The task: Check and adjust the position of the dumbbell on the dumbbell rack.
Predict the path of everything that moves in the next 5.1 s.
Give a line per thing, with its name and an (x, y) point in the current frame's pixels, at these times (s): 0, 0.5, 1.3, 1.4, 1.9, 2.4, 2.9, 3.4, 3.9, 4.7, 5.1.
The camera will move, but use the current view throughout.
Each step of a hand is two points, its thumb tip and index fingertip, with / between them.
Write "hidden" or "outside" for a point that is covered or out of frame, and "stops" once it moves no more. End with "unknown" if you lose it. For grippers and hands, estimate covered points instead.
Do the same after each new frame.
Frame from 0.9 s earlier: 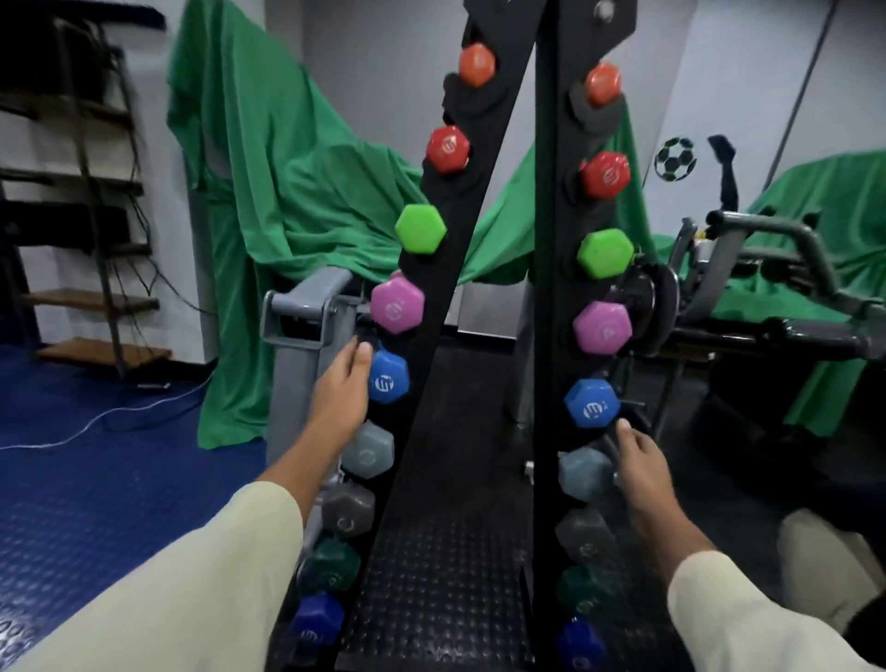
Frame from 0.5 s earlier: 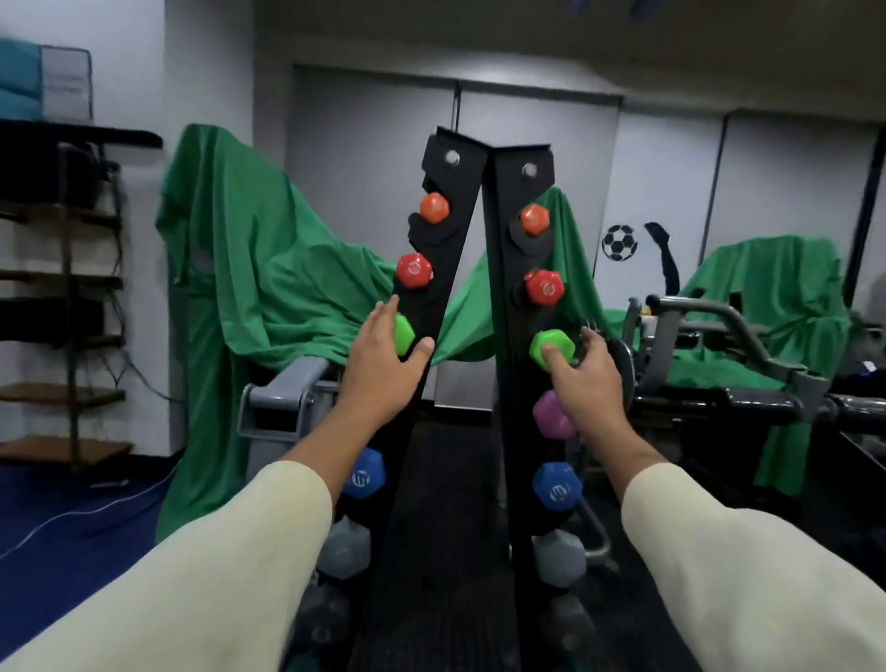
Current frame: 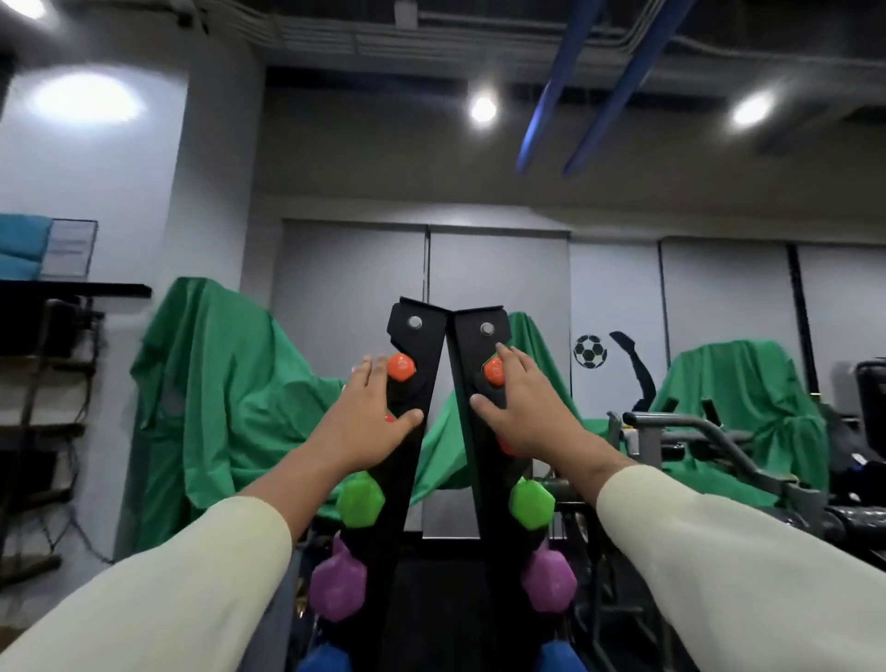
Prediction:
left hand: (419, 408)/(380, 350) (429, 408)/(396, 343) (398, 486)/(370, 413) (397, 489)/(369, 415) (381, 537)/(355, 468) (367, 585)/(326, 506) (346, 602)/(314, 553) outside/(314, 634) outside outside outside
right hand: (475, 395)/(503, 344) (500, 401)/(514, 360) (517, 474)/(523, 420) (517, 479)/(524, 420) (527, 534)/(531, 481) (542, 561)/(548, 501) (553, 607)/(566, 555) outside/(566, 628) outside outside outside

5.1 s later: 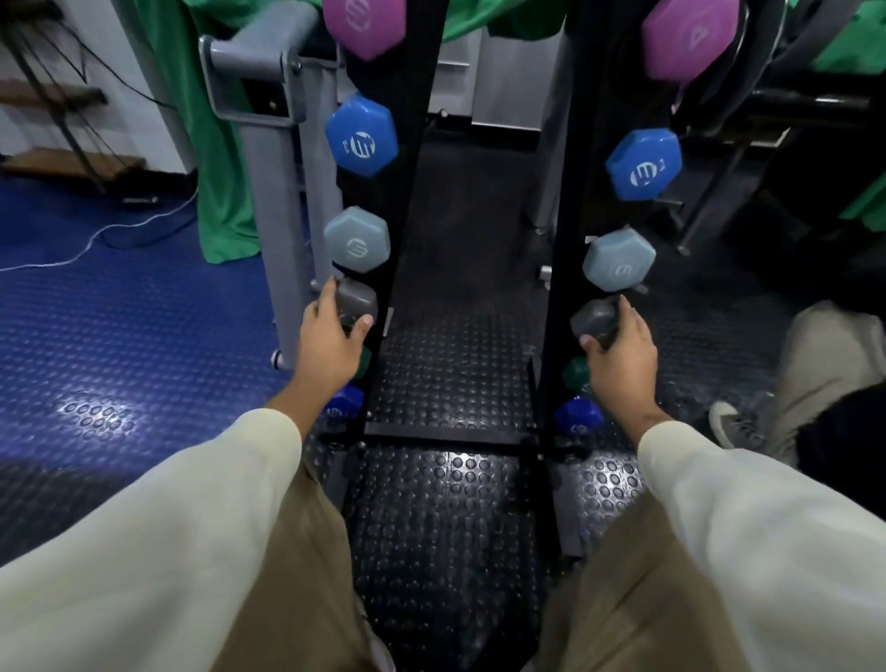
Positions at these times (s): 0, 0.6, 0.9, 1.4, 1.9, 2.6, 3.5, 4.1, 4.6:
left hand: (368, 316)/(330, 279) (366, 350)/(324, 327) (352, 354)/(331, 334) (370, 383)/(323, 365) (358, 397)/(332, 396) (318, 428)/(316, 430) (319, 351)/(344, 364) (293, 130)/(335, 176) outside
right hand: (585, 340)/(624, 302) (569, 384)/(605, 359) (584, 385)/(608, 357) (571, 386)/(592, 388) (561, 419)/(572, 413) (590, 444)/(600, 456) (613, 377)/(585, 386) (679, 206)/(622, 241) outside

